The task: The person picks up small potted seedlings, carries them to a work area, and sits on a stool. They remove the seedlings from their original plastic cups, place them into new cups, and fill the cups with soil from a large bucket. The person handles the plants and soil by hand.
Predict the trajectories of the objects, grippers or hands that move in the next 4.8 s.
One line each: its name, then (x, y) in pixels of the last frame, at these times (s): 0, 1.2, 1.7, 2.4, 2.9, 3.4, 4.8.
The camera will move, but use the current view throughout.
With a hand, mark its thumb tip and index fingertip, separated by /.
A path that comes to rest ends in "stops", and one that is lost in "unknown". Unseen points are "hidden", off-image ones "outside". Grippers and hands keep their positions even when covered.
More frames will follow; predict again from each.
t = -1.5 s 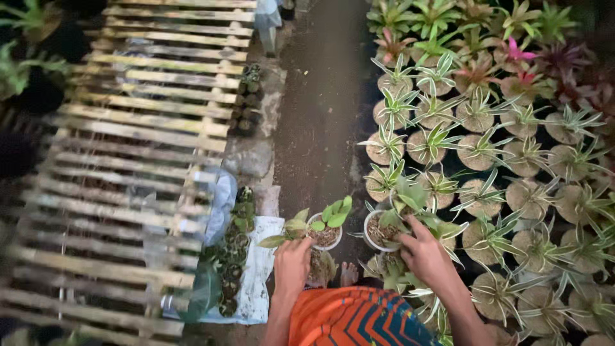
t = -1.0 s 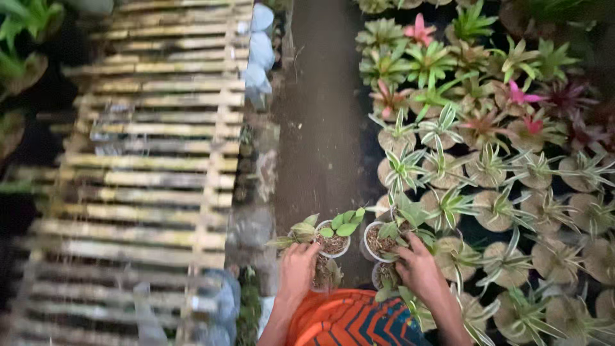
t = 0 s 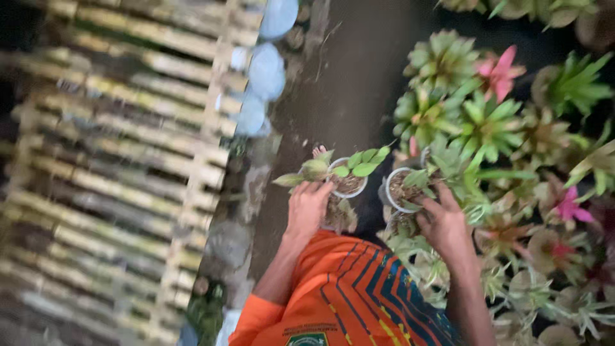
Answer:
bunch of seedlings in plastic cups: (337, 187) outside outside outside outside outside outside
bunch of seedlings in plastic cups: (415, 192) outside outside outside outside outside outside
left hand: (326, 194)/(330, 189) outside outside outside outside outside outside
right hand: (420, 214)/(417, 198) outside outside outside outside outside outside

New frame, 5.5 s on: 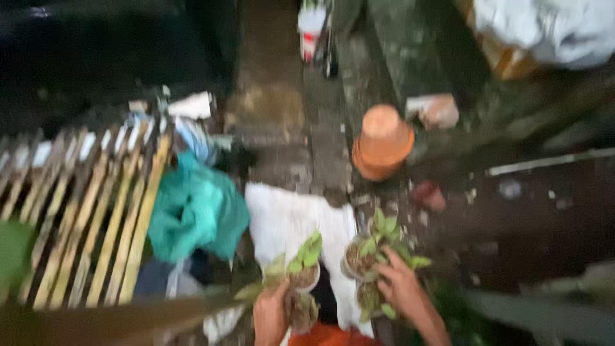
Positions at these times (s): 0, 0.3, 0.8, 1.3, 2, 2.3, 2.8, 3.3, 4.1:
bunch of seedlings in plastic cups: (295, 284) (290, 209) (281, 131) (265, 97) (253, 45) (254, 19) outside outside outside
bunch of seedlings in plastic cups: (374, 261) (365, 206) (356, 135) (340, 73) (311, 38) (305, 15) outside outside outside
left hand: (289, 296)/(288, 280) (281, 220)/(283, 211) (275, 141)/(276, 134) (260, 105)/(260, 103) (250, 49)/(249, 46) (252, 22)/(252, 19) outside outside outside
right hand: (379, 284)/(374, 265) (367, 225)/(363, 210) (359, 151)/(356, 139) (344, 84)/(339, 76) (312, 45)/(310, 37) (306, 19)/(304, 14) outside outside outside

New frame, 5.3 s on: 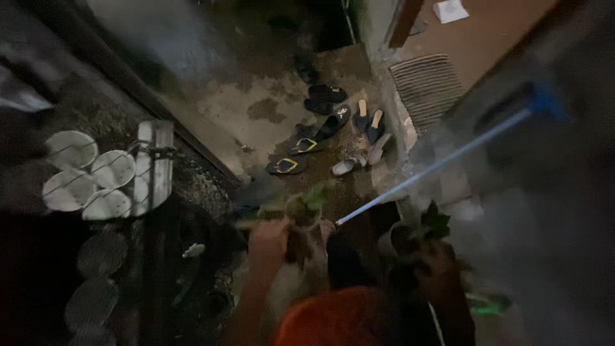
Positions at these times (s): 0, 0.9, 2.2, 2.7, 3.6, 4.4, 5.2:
bunch of seedlings in plastic cups: (296, 219) (213, 44) outside outside outside outside outside
bunch of seedlings in plastic cups: (411, 246) (291, 33) (19, 28) outside outside outside outside
left hand: (287, 228)/(289, 222) (211, 58)/(209, 47) outside outside outside outside outside
right hand: (416, 264)/(418, 249) (301, 46)/(302, 37) (38, 24)/(19, 23) outside outside outside outside

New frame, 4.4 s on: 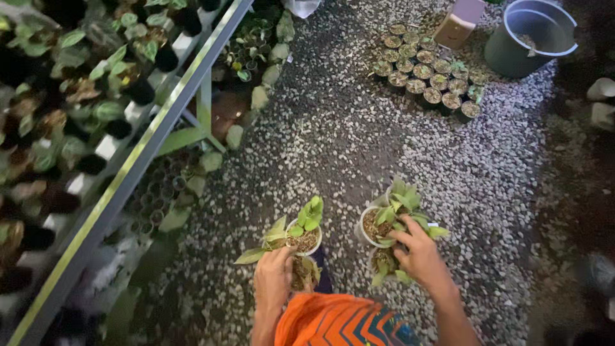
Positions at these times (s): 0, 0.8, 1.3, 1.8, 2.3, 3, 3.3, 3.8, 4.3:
bunch of seedlings in plastic cups: (296, 246) (322, 30) outside outside outside outside outside outside outside
bunch of seedlings in plastic cups: (391, 228) (402, 48) outside outside outside outside outside outside outside
left hand: (288, 260)/(292, 249) (316, 39)/(319, 29) outside outside outside outside outside outside outside
right hand: (397, 251)/(393, 233) (400, 61)/(400, 48) outside outside outside outside outside outside outside

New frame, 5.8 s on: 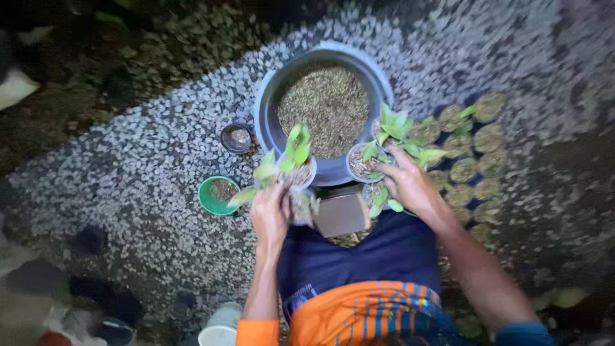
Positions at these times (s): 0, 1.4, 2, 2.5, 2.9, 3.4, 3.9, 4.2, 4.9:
bunch of seedlings in plastic cups: (289, 181) (241, 220) (252, 214) (247, 216) (245, 211) stops
bunch of seedlings in plastic cups: (382, 159) (219, 159) (254, 160) (253, 160) (253, 159) (237, 177) stops
clear plastic cup: hidden hidden (249, 224) (242, 226) (242, 226) (240, 230) (235, 234) (238, 233) (227, 242)
small seedling with root ball: hidden hidden (217, 232) (208, 238) (208, 238) (229, 245) (232, 249) (237, 245) (235, 264)
left hand: (286, 197)/(288, 186) (255, 215)/(250, 214) (269, 211)/(263, 212) (265, 193)/(262, 193) (263, 182)/(263, 182) (251, 229)/(246, 244) (245, 225)/(241, 236) (248, 216)/(240, 229) (256, 211)/(251, 214)
right hand: (386, 183)/(377, 170) (238, 151)/(227, 155) (268, 162)/(267, 163) (269, 160)/(265, 161) (269, 159)/(262, 161) (249, 157)/(243, 157) (312, 100)/(309, 96) (343, 85)/(341, 80) (336, 89)/(333, 83)

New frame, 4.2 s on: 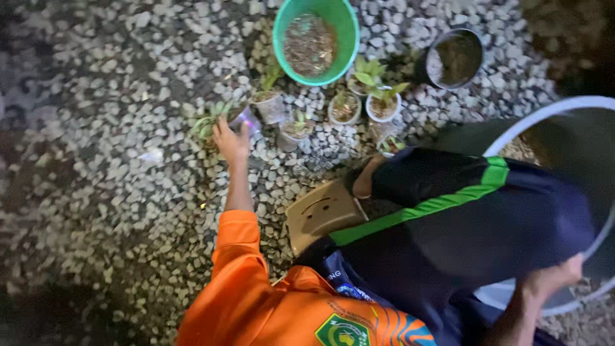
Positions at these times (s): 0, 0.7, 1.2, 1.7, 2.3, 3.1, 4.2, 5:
clear plastic cup: (245, 120) (446, 180) (590, 275) hidden hidden hidden (529, 214) hidden
small seedling with root ball: (212, 122) (212, 147) (212, 147) (218, 117) (210, 117) (330, 56) stops
left hand: (248, 119)/(218, 109) (416, 188)/(422, 185) (561, 293)/(592, 291) (222, 118)/(204, 106) (204, 119)/(202, 117) (232, 146)/(210, 129) (243, 121)/(245, 108) (271, 108)/(267, 99)
right hand: (557, 242)/(557, 235) (605, 254)/(612, 248) (565, 254)/(573, 247) (507, 222)/(512, 217) (486, 220)/(492, 215) (483, 234)/(496, 226) (499, 255)/(538, 228) (322, 207)/(325, 194)

